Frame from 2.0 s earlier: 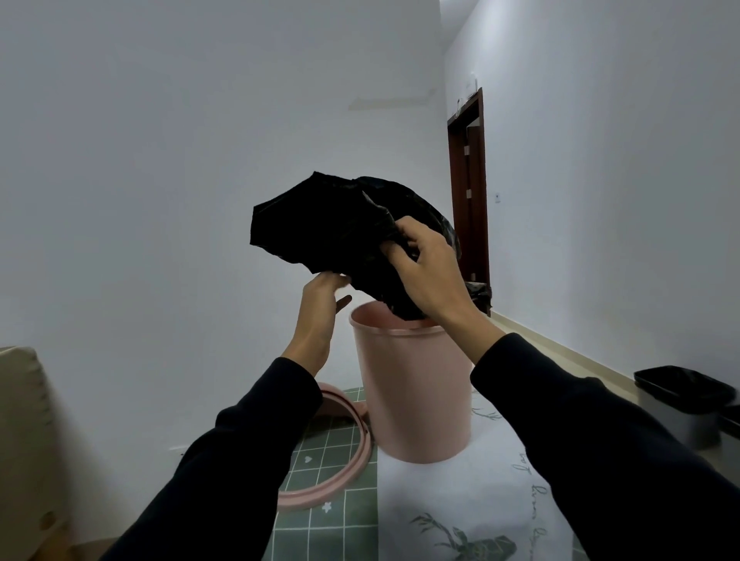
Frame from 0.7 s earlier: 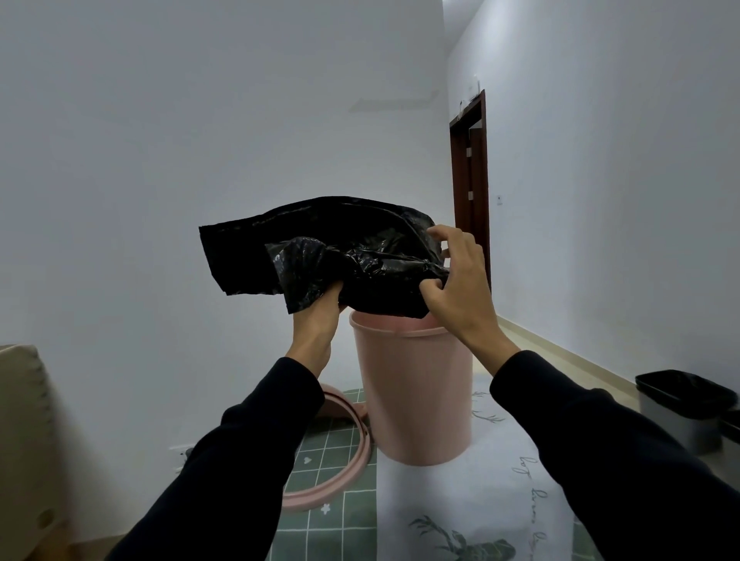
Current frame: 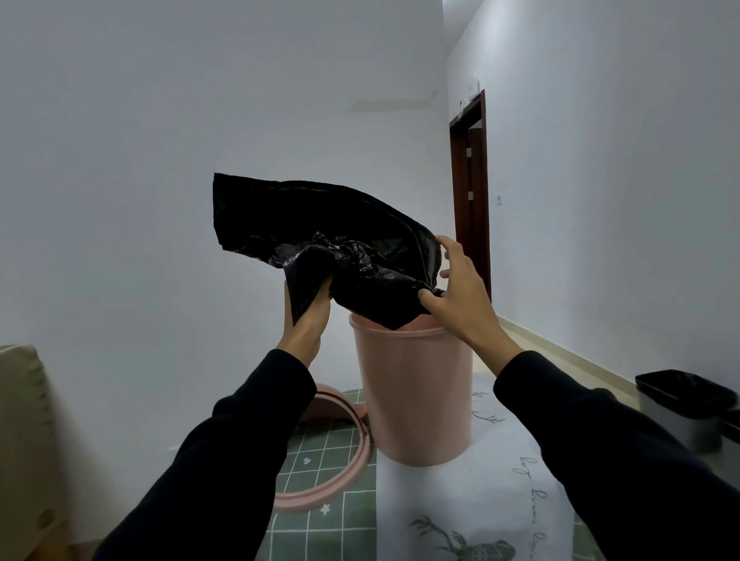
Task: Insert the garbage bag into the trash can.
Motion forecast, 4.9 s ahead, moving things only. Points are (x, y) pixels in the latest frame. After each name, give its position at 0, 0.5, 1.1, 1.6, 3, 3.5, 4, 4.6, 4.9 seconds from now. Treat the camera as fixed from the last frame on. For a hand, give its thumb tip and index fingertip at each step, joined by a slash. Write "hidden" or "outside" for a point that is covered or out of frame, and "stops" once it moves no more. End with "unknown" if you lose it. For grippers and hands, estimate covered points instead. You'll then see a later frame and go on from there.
black garbage bag: (341, 245) (357, 250) (374, 265) (381, 283) (408, 274) (422, 284) (420, 293) (408, 301) (412, 290)
left hand: (330, 268)/(330, 264) (347, 268)/(358, 264) (358, 300)/(358, 288) (370, 314)/(373, 318) (363, 299)/(374, 282) (395, 269)/(409, 268) (411, 275)/(416, 276) (398, 275)/(402, 278) (378, 274)/(381, 277)
right hand: (421, 291)/(437, 236) (425, 298)/(439, 246) (440, 299)/(447, 271) (425, 291)/(431, 271) (399, 289)/(412, 242) (390, 309)/(402, 234) (383, 300)/(397, 240) (410, 267)/(407, 288) (423, 260)/(429, 286)

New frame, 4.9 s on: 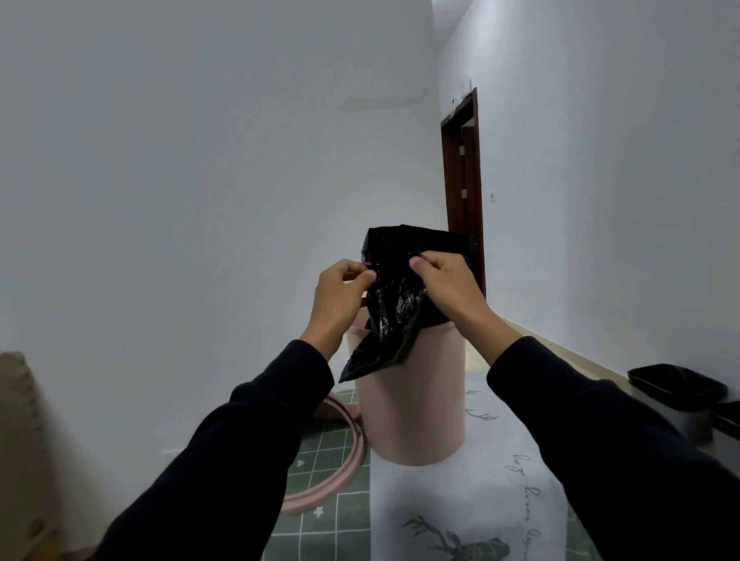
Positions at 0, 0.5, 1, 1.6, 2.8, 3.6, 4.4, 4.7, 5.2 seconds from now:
black garbage bag: (402, 289) (397, 286) (394, 287) (402, 292) (402, 300) (402, 310) stops
left hand: (369, 273)/(372, 277) (346, 282)/(340, 270) (340, 286)/(361, 277) (367, 287)/(381, 262) (349, 284)/(361, 284) (357, 309)/(360, 313) (339, 331)/(334, 323) (339, 324)/(331, 323) (334, 321)/(338, 322)
right hand: (413, 259)/(420, 284) (419, 263)/(435, 276) (428, 277)/(425, 268) (389, 275)/(401, 248) (426, 268)/(423, 267) (447, 292)/(434, 292) (450, 297)/(453, 304) (457, 296)/(462, 305) (459, 301)/(464, 311)

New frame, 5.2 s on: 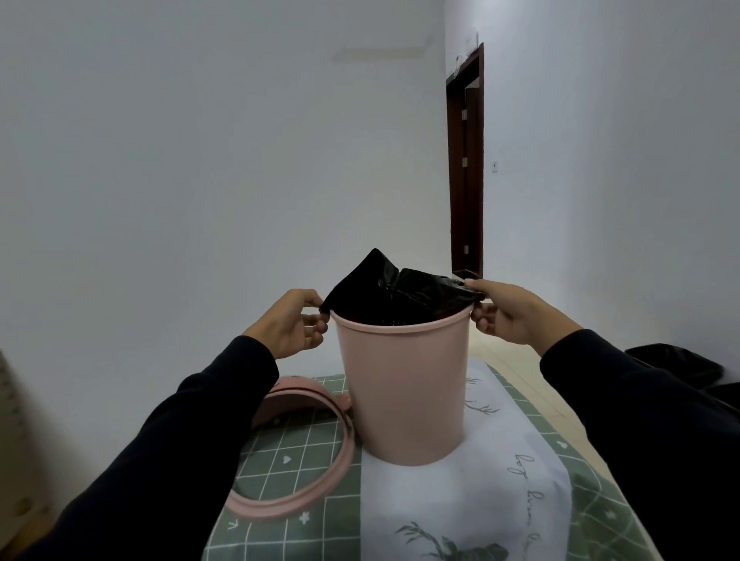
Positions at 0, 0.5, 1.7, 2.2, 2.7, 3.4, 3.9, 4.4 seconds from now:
black garbage bag: (395, 295) (400, 301) (401, 309) (402, 318) stops
left hand: (322, 310)/(327, 310) (317, 340)/(321, 327) (335, 342)/(338, 329) (333, 375)/(345, 341) (299, 357)/(309, 330) (373, 308)/(362, 319) (347, 313)/(348, 315) (353, 290)/(366, 286)
right hand: (463, 288)/(468, 300) (474, 310)/(474, 304) (475, 329)/(464, 318) (479, 332)/(464, 306) (500, 321)/(483, 304) (426, 309)/(428, 316) (443, 302)/(444, 314) (428, 277)/(427, 283)

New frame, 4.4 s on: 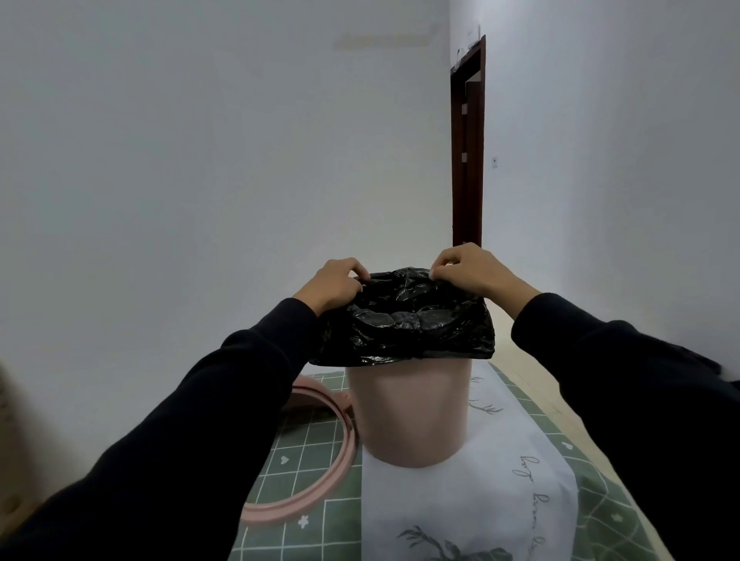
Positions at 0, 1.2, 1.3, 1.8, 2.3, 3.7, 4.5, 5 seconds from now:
left hand: (354, 286)/(368, 282) (346, 311)/(347, 304) (348, 308)/(347, 302) (347, 309)/(345, 303) (358, 297)/(353, 270) (385, 312)/(391, 320) (392, 295)/(366, 328) (338, 286)/(341, 284)
right hand: (432, 273)/(431, 279) (449, 285)/(450, 289) (441, 279)/(447, 280) (399, 326)/(414, 322) (414, 323)/(428, 319) (404, 309)/(401, 317) (433, 292)/(457, 313) (438, 278)/(455, 269)

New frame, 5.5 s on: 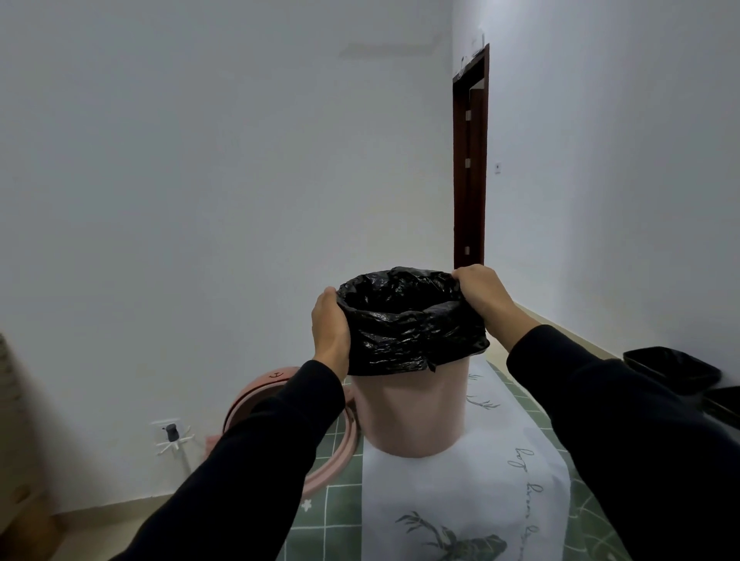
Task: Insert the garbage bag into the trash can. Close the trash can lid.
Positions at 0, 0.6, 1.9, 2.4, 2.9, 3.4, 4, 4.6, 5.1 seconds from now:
pink trash can lid: (295, 430) (295, 430) (282, 433) (283, 435) (274, 427) (228, 418) (227, 346) (315, 269) (352, 256)
left hand: (337, 294)/(348, 305) (274, 317)/(292, 306) (255, 406)/(265, 374) (239, 424)/(234, 415) (215, 428)/(218, 425) (170, 438)/(173, 429) (187, 361)/(195, 359) (268, 294)/(270, 283) (293, 270)/(300, 266)
right hand: (455, 274)/(450, 287) (383, 246)/(369, 257) (300, 370)/(296, 356) (325, 402)/(311, 379) (323, 393)/(316, 371) (295, 389)/(282, 377) (300, 305)/(296, 284) (386, 244)/(387, 245) (416, 239)/(420, 253)

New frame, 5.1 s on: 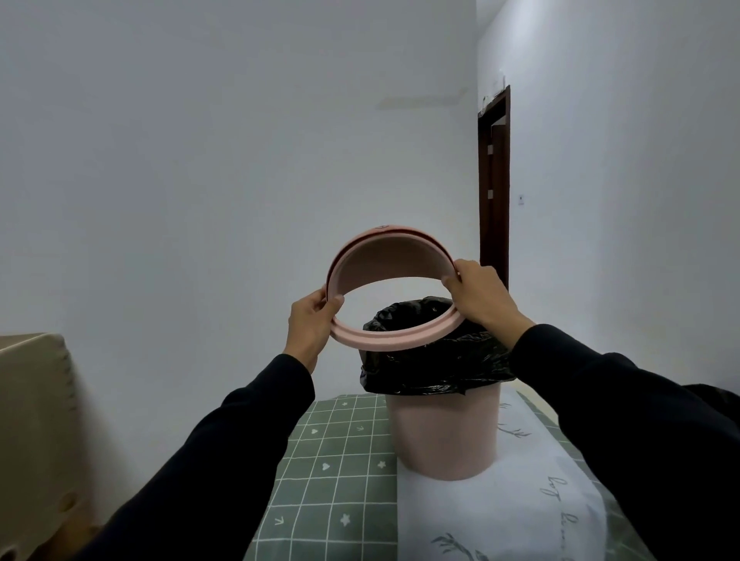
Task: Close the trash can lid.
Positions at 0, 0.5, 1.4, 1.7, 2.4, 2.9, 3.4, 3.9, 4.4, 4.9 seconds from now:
pink trash can lid: (393, 287) (420, 286) (436, 299) (437, 301) (438, 301) (437, 303) (436, 305) (433, 307) (438, 301) (439, 301)
left hand: (337, 297)/(342, 294) (361, 293)/(368, 290) (381, 309)/(389, 306) (382, 312)/(387, 309) (383, 316)/(383, 308) (383, 317)/(370, 330) (382, 322)/(375, 336) (380, 318)/(362, 325) (391, 311)/(394, 305) (434, 363)/(422, 350)
right hand: (448, 272)/(452, 284) (471, 276)/(475, 289) (485, 291)/(487, 303) (484, 294)/(488, 308) (489, 302)/(488, 304) (489, 308)/(490, 305) (488, 315)/(489, 312) (486, 314)/(476, 320) (479, 307)/(469, 303) (437, 365)/(456, 352)

